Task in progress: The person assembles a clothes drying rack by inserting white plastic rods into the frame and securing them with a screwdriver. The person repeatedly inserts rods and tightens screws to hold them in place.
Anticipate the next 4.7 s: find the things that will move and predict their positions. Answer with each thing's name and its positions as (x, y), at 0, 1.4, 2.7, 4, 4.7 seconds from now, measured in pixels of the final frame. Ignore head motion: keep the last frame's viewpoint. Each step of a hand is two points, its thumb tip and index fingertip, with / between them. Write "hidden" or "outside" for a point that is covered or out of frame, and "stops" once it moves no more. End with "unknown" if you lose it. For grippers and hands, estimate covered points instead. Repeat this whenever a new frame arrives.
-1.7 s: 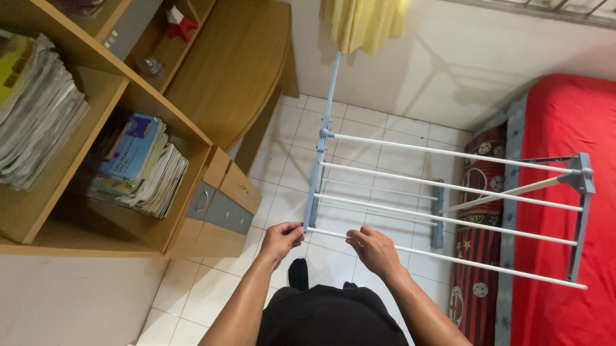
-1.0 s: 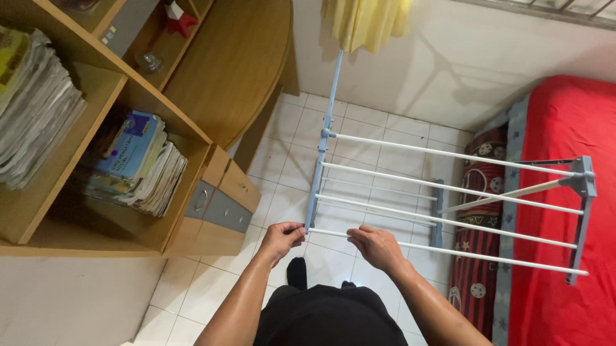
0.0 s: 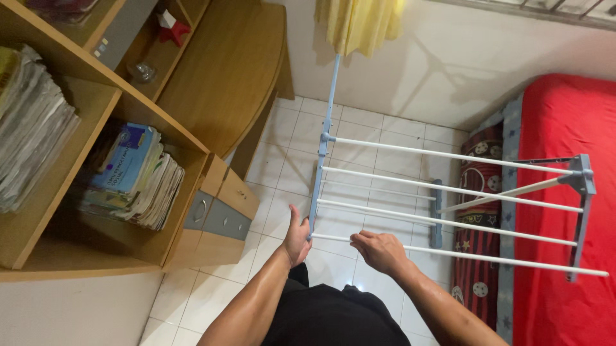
white plastic rod: (458, 255) (454, 256) (430, 261) (456, 272) (464, 268)
blue and white clothes drying rack: (447, 198) (445, 196) (436, 204) (431, 198) (440, 203)
left hand: (290, 206)/(317, 213) (300, 208)/(315, 217) (321, 225)/(303, 209) (528, 294)/(524, 282) (555, 283)/(547, 279)
right hand: (353, 245)/(354, 242) (357, 244)/(361, 244) (444, 266)/(446, 261) (567, 287)/(559, 279) (559, 279)/(552, 283)

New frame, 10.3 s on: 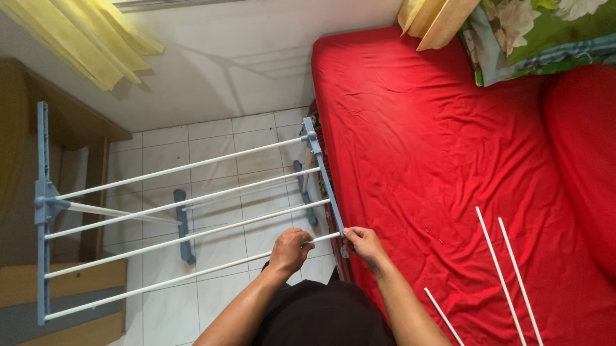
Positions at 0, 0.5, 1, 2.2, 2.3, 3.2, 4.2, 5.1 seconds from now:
left hand: (312, 245)/(311, 242) (313, 243)/(312, 241) (313, 240)/(311, 238) (312, 240)/(306, 244) (312, 241)/(306, 245) (311, 247)/(307, 251) (304, 245)/(297, 252) (308, 249)/(301, 256)
right hand: (345, 229)/(341, 237) (345, 228)/(341, 237) (342, 226)/(338, 232) (354, 211)/(344, 225) (364, 199)/(343, 211) (355, 196)/(325, 208) (364, 210)/(329, 218) (353, 211)/(332, 217)

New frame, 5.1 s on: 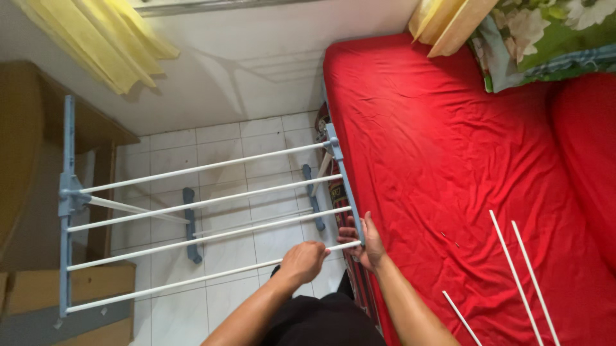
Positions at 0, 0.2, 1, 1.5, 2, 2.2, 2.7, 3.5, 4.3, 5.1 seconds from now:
white plastic rod: (214, 276) (216, 274) (236, 251) (243, 239) (231, 251) (221, 260) (212, 267) (213, 262) (199, 265) (212, 264)
blue and white clothes drying rack: (207, 210) (211, 209) (209, 208) (196, 202) (202, 202) (177, 211) (169, 217) (173, 214) (173, 213) (179, 210)
left hand: (330, 250)/(322, 257) (323, 252)/(316, 242) (83, 312)/(86, 304) (65, 310)/(67, 298) (92, 298)/(102, 281) (89, 312)/(100, 297) (89, 312)/(98, 302) stops
right hand: (371, 213)/(349, 219) (371, 217)/(355, 224) (356, 224)/(353, 226) (287, 226)/(285, 226) (173, 259)/(190, 248) (141, 281)/(159, 270) (130, 294)/(140, 287) (134, 289)/(140, 288) (122, 294)/(131, 283) (122, 291)/(126, 289)

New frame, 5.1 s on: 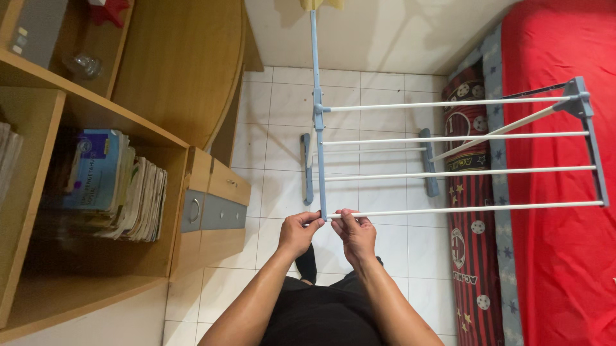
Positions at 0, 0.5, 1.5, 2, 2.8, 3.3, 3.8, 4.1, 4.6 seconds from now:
white plastic rod: (464, 210) (450, 208) (441, 210) (440, 208) (442, 211) (439, 212) (440, 211) (441, 214) (435, 209)
blue and white clothes drying rack: (452, 152) (448, 152) (444, 154) (443, 152) (444, 155) (443, 155) stops
right hand: (347, 212)/(346, 211) (348, 210)/(347, 212) (340, 217)/(346, 228) (339, 219)/(343, 216) (339, 224)/(346, 224) (338, 217)/(337, 217) (336, 221)/(341, 225) (335, 227)/(342, 226) (335, 219)/(344, 221)

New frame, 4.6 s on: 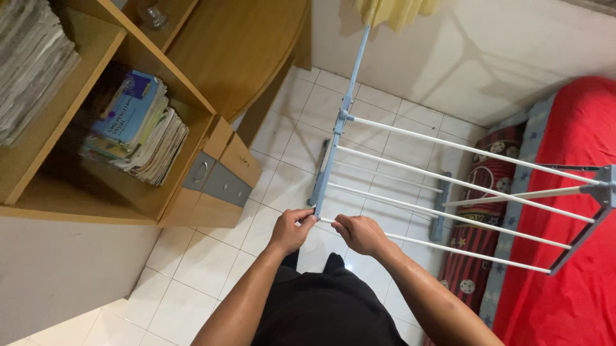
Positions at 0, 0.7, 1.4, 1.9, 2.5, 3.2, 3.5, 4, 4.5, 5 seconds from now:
white plastic rod: (434, 246) (432, 240) (443, 250) (439, 248) (449, 256) (449, 254) (457, 258) (440, 247) stops
right hand: (333, 225)/(341, 229) (334, 227)/(335, 220) (333, 225)/(336, 226) (334, 232)/(338, 219) (332, 227)/(337, 232) (335, 223)/(340, 222) (333, 223)/(343, 231) (338, 227)/(339, 220) (347, 233)/(348, 226) (349, 231)/(352, 226)

